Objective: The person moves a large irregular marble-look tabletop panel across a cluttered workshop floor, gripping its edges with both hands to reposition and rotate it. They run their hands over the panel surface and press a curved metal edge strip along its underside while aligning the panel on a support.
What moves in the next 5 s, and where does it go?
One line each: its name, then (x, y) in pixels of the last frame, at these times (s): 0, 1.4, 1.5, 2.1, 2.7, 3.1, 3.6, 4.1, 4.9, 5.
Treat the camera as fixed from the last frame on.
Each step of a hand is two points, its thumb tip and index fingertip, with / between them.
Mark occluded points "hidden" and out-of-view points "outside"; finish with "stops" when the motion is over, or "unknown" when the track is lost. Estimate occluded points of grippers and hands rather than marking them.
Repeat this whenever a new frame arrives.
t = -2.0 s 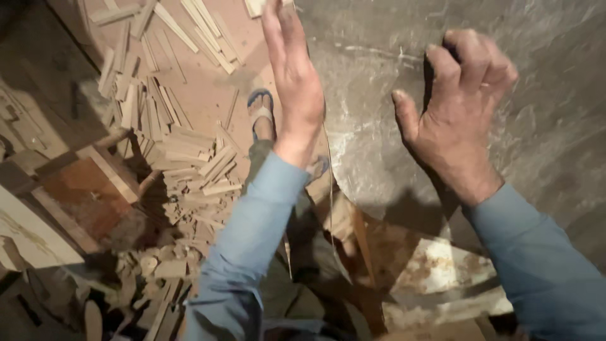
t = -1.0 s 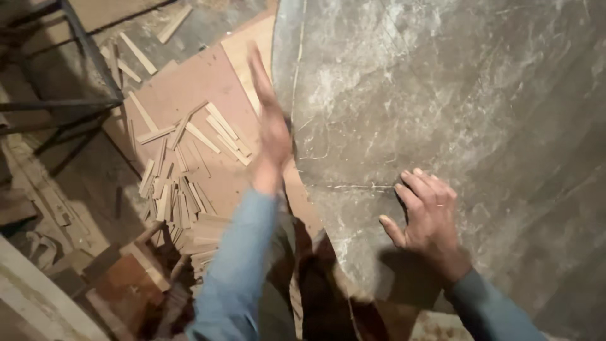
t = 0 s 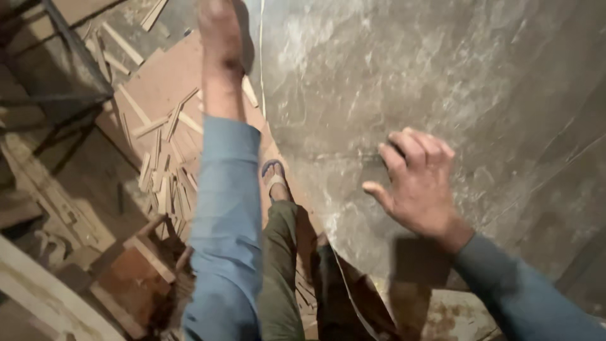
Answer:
gray marble-look tabletop panel: (445, 104) (445, 104) (445, 104) (445, 104) (488, 68) (514, 66) (572, 101) (555, 130) (485, 126) (474, 136)
long flexible edge strip: (348, 289) outside outside outside (521, 268) (489, 238) (468, 229) (457, 225) (384, 280) (380, 288)
left hand: outside (305, 216)/(293, 178) (306, 218)/(293, 181) (317, 220)/(303, 184) (335, 205)/(325, 212) (314, 168)/(302, 182) (309, 143)/(296, 149) (300, 108)/(275, 91) (309, 37)/(302, 31) (296, 56)/(286, 39)

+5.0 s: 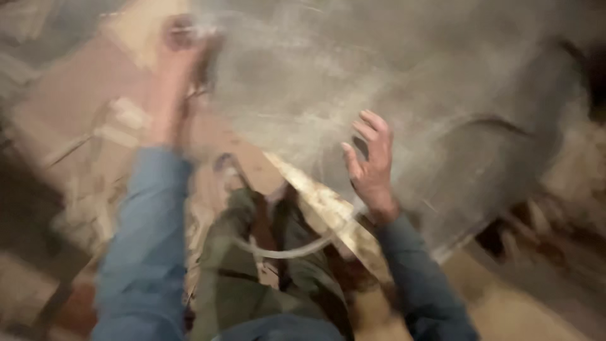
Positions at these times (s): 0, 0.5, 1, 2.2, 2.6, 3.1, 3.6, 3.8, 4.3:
gray marble-look tabletop panel: (379, 85) (330, 93) (336, 72) (372, 78) (375, 68) stops
long flexible edge strip: (336, 232) (331, 205) (314, 177) (277, 193) (249, 208) (259, 208) (268, 208) (272, 208) (265, 202)
left hand: (210, 38)/(195, 22) (200, 94)/(185, 87) (171, 28)/(162, 36) outside outside unknown
right hand: (349, 147)/(360, 127) (438, 236)/(448, 237) (395, 250)/(399, 247) (368, 180)/(367, 175) (229, 82)/(224, 42) (220, 81)/(217, 40) (214, 82)/(213, 36) (212, 82)/(212, 35) (209, 83)/(207, 31)

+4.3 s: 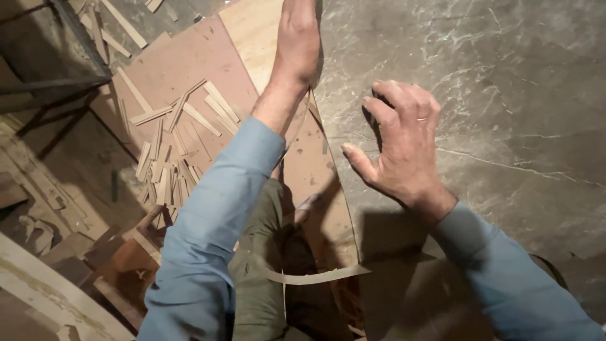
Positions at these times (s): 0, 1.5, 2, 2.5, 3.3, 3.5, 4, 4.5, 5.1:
gray marble-look tabletop panel: (492, 128) (492, 128) (492, 128) (492, 128) (492, 128) (492, 128) (492, 128) (492, 128) (434, 147)
long flexible edge strip: (346, 272) (340, 285) hidden hidden (366, 262) (365, 266) (371, 269) (370, 269) (398, 254)
right hand: (341, 147)/(367, 100) (348, 154)/(375, 110) (349, 156)/(377, 109) (349, 143)/(382, 94) (358, 129)/(390, 89) (357, 127)/(388, 88) (376, 124)/(406, 94) (372, 128)/(403, 99) (435, 282)/(429, 262)

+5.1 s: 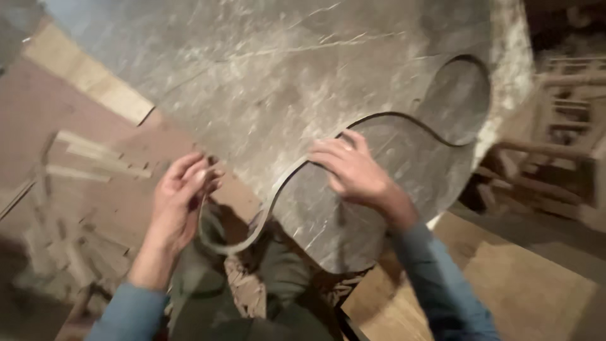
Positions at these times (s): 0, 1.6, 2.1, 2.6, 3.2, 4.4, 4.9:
gray marble-look tabletop panel: (294, 76) (325, 78) stops
long flexible edge strip: (294, 170) (323, 265) (327, 264) (331, 263) (332, 263) (316, 277) (324, 277)
left hand: (201, 170)/(202, 152) (119, 69)/(142, 55) unknown
right hand: (326, 170)/(308, 155) (284, 164)/(277, 134) (285, 164)/(277, 136) (281, 171)/(274, 139) (281, 171)/(273, 139) (285, 165)/(278, 138) (291, 168)/(285, 144)

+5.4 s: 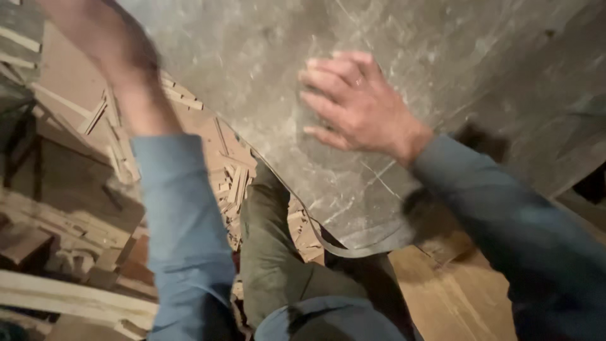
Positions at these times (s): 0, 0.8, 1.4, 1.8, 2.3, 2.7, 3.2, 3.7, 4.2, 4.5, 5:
long flexible edge strip: (360, 252) (390, 230) (392, 232) (397, 226) (391, 225) (394, 226) (397, 221) (399, 222) (391, 226) (386, 232) (379, 233)
left hand: outside (267, 157)/(260, 149) (268, 158)/(265, 149) (295, 181)/(287, 171) (284, 190)/(283, 176) (291, 159)/(293, 153) (276, 161)/(281, 147) (272, 132)/(271, 119) (272, 132)/(272, 120) (274, 135)/(274, 122) (193, 58)/(157, 29)
right hand: (310, 129)/(311, 93) (310, 107)/(316, 92) (311, 101)/(314, 88) (320, 98)/(319, 89) (331, 90)/(328, 85) (334, 86)/(329, 80) (336, 84)/(331, 78) (333, 88)/(331, 81) (334, 89)/(330, 81) (331, 92)/(328, 85) (325, 97)/(319, 86)

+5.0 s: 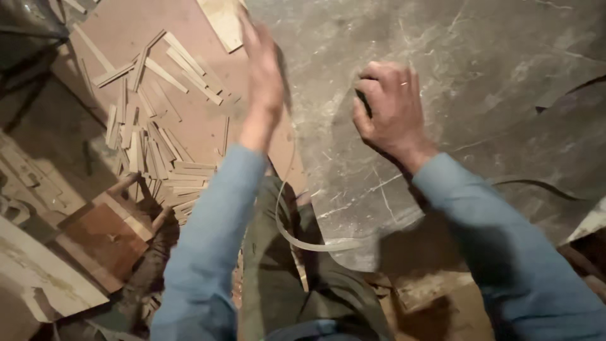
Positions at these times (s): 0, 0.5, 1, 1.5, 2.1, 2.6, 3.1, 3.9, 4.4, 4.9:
long flexible edge strip: (365, 241) (369, 236) (338, 259) (376, 250) (359, 263) (337, 258) (387, 234) (468, 197) (448, 218) (435, 267)
left hand: (266, 32)/(240, 7) (215, 6)/outside (259, 84)/(243, 51) (273, 112)/(266, 81) (293, 138)/(277, 109) outside unknown
right hand: (357, 101)/(358, 87) (352, 102)/(350, 85) (352, 98)/(353, 84) (360, 97)/(356, 85) (359, 99)/(357, 82) (361, 108)/(358, 86) (359, 107)/(353, 83) (355, 111)/(360, 99) (380, 265)/(383, 252) (369, 282)/(367, 274)

